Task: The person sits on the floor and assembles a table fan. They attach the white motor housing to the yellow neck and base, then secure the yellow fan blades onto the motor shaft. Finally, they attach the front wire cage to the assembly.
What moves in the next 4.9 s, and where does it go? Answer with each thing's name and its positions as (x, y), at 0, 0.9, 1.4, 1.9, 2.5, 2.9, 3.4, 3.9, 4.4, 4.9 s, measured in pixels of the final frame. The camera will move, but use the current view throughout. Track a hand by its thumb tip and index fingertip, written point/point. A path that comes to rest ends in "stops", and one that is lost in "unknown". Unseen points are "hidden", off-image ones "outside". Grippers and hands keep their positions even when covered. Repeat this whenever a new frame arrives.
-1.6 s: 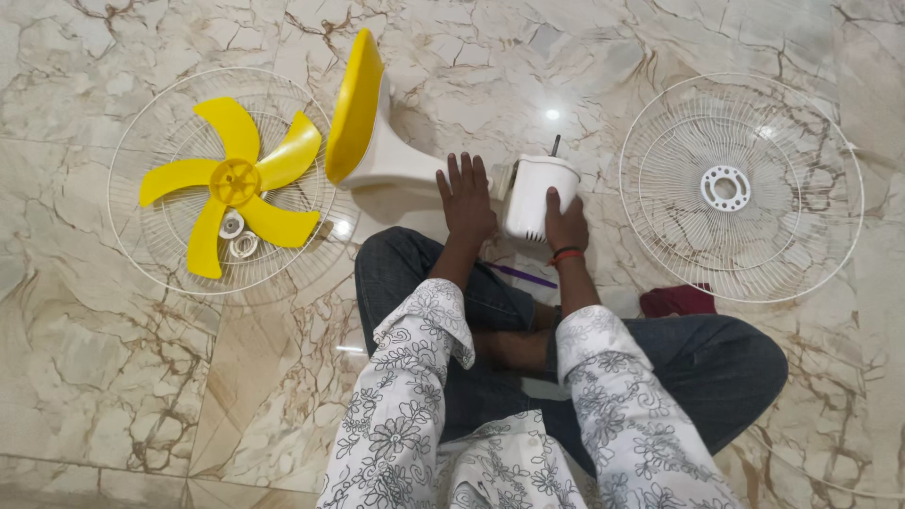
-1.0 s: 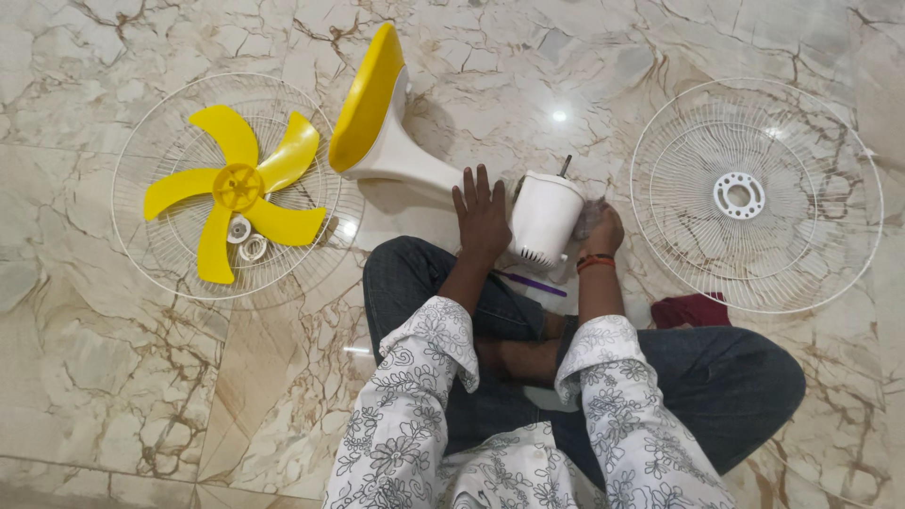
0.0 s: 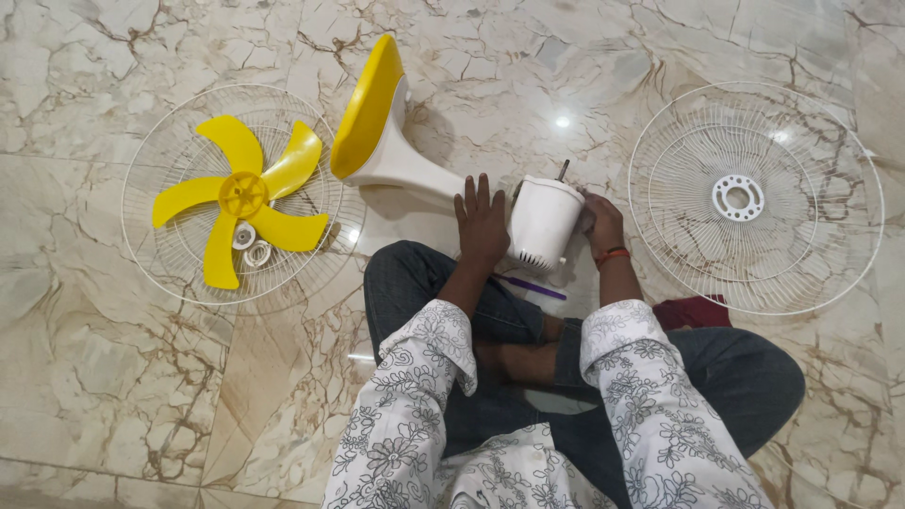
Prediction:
white and yellow fan body (motor housing, neck and base): (438, 180) (438, 179) (439, 180) (449, 176) (488, 146) (490, 144) (488, 145) (490, 146) (491, 142) (490, 138)
small grey-purple cloth: (584, 209) (529, 177) (531, 174) (578, 182) (595, 203) (591, 207) (591, 211) (597, 192) (533, 195) (534, 186)
left hand: (495, 219)/(499, 193) (494, 217)/(500, 194) (525, 223)/(516, 188) (554, 260)/(533, 194) (532, 246)/(525, 184) (534, 245)/(496, 180) (530, 251)/(510, 193) (531, 251)/(510, 194) (531, 235)/(499, 182) (519, 221)/(501, 177)
right hand: (591, 198)/(583, 193) (541, 180)/(532, 172) (544, 185)/(532, 172) (583, 190)/(575, 181) (598, 205)/(591, 196) (599, 206)/(591, 200) (596, 208)/(586, 200) (610, 194)/(605, 179) (523, 228)/(515, 205) (503, 222)/(514, 194)

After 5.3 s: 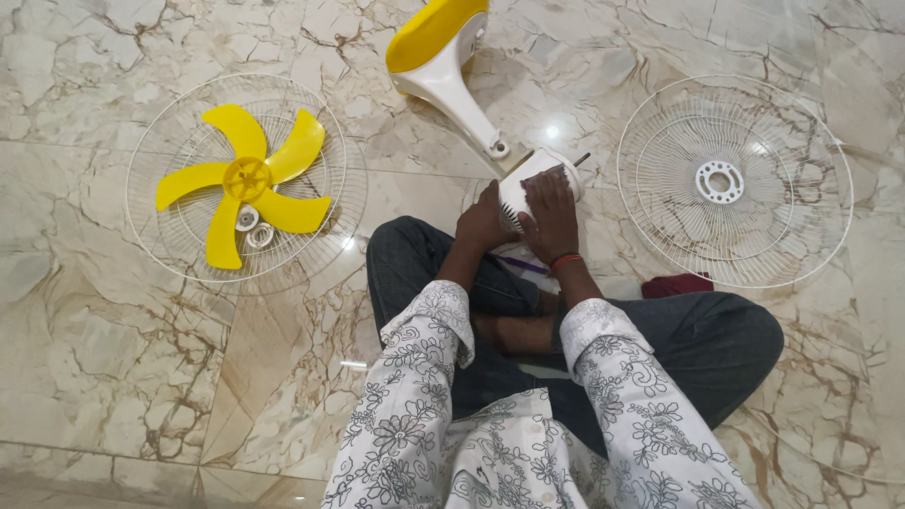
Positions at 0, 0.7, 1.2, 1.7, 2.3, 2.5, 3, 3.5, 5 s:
small grey-purple cloth: (546, 177) (545, 189) (522, 190) (552, 166) (558, 194) (579, 184) (565, 183) (551, 183) (534, 176)
left hand: (520, 236)/(491, 180) (512, 228)/(491, 177) (514, 227)/(492, 178) (514, 224)/(493, 176) (505, 212)/(497, 177) stops
right hand: (516, 214)/(526, 181) (510, 225)/(530, 190) (499, 231)/(509, 194) (518, 193)/(541, 166) (514, 204)/(554, 189) (546, 185)/(583, 178) (576, 195)/(560, 191) (509, 208)/(537, 183) (508, 214)/(513, 183)

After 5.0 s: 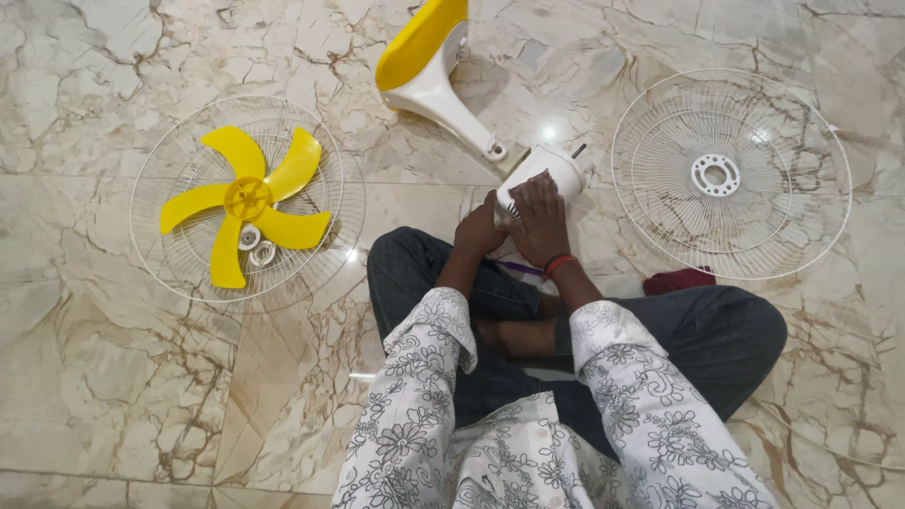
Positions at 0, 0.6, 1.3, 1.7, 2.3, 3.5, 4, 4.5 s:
small grey-purple cloth: (533, 184) (535, 188) (537, 176) (524, 184) (538, 187) (522, 184) (552, 160) (526, 183)
left hand: (509, 224)/(493, 191) (510, 235)/(491, 197) (505, 241)/(488, 197) (504, 242)/(487, 198) (506, 239)/(490, 201) (503, 233)/(490, 196) (505, 240)/(490, 199) (503, 233)/(488, 198)
right hand: (509, 222)/(513, 191) (508, 230)/(521, 193) (511, 216)/(523, 182) (505, 226)/(509, 195) (508, 229)/(522, 192) (498, 230)/(507, 192) (527, 202)/(536, 167) (501, 221)/(511, 188)

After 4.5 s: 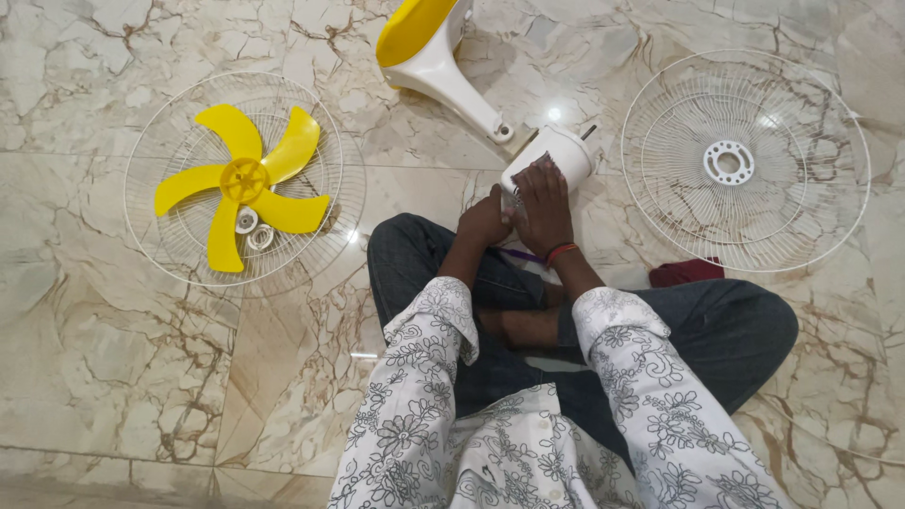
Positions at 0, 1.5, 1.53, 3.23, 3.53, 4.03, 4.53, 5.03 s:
white and yellow fan body (motor housing, neck and base): (486, 119) (482, 115) (481, 113) (489, 56) (478, 42) (474, 60) (464, 70) (476, 67)
small grey-purple cloth: (534, 170) hidden hidden hidden hidden outside outside outside
left hand: (509, 220)/(495, 185) (534, 223)/(489, 172) (533, 222)/(488, 170) (438, 62)/(462, 68) (446, 43)/(384, 15) outside outside outside
right hand: (508, 209)/(519, 174) (601, 148)/(589, 145) (599, 147)/(589, 145) unknown

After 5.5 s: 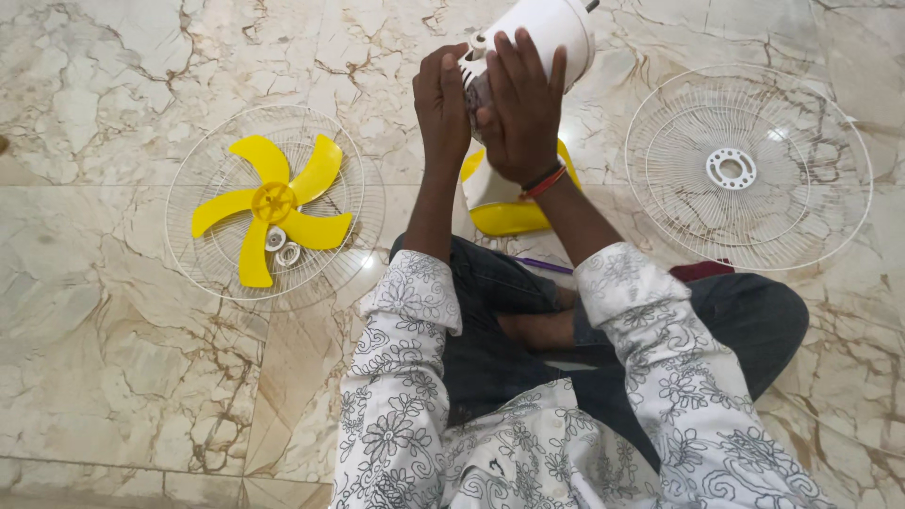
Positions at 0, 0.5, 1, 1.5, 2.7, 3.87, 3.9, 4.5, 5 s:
white and yellow fan body (motor housing, neck and base): (512, 113) (516, 110) (519, 112) (521, 114) (528, 111) stops
small grey-purple cloth: (478, 96) (544, 100) (587, 73) (575, 85) (519, 170) hidden hidden (611, 43) (614, 26)
left hand: (449, 63)/(463, 53) (479, 31)/(482, 30) (489, 48)/(497, 30) (485, 52)/(494, 33) (491, 55)/(498, 33) stops
right hand: (488, 100)/(494, 47) (551, 111)/(582, 73) (579, 79)/(552, 54) (575, 87)/(546, 61) (536, 151)/(520, 150) (606, 51)/outside (603, 53)/outside (610, 40)/(633, 8) (622, 44)/(625, 23)

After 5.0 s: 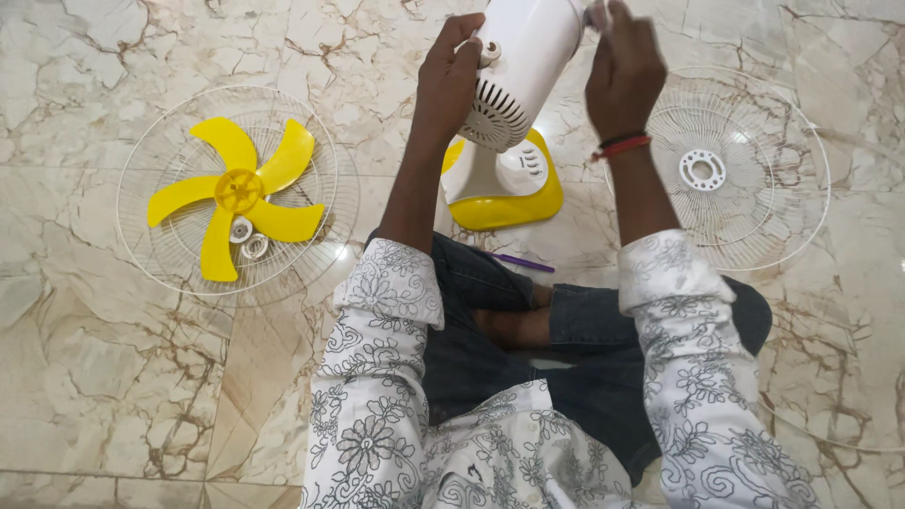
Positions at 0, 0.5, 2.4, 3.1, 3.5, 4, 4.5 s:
small grey-purple cloth: (598, 17) hidden hidden hidden hidden hidden (536, 19)
right hand: (606, 35)/(609, 15) (553, 92)/(576, 51) outside/(518, 3) (534, 18)/(522, 7) (528, 69)/(527, 20) (501, 29)/(503, 31) (536, 47)/outside

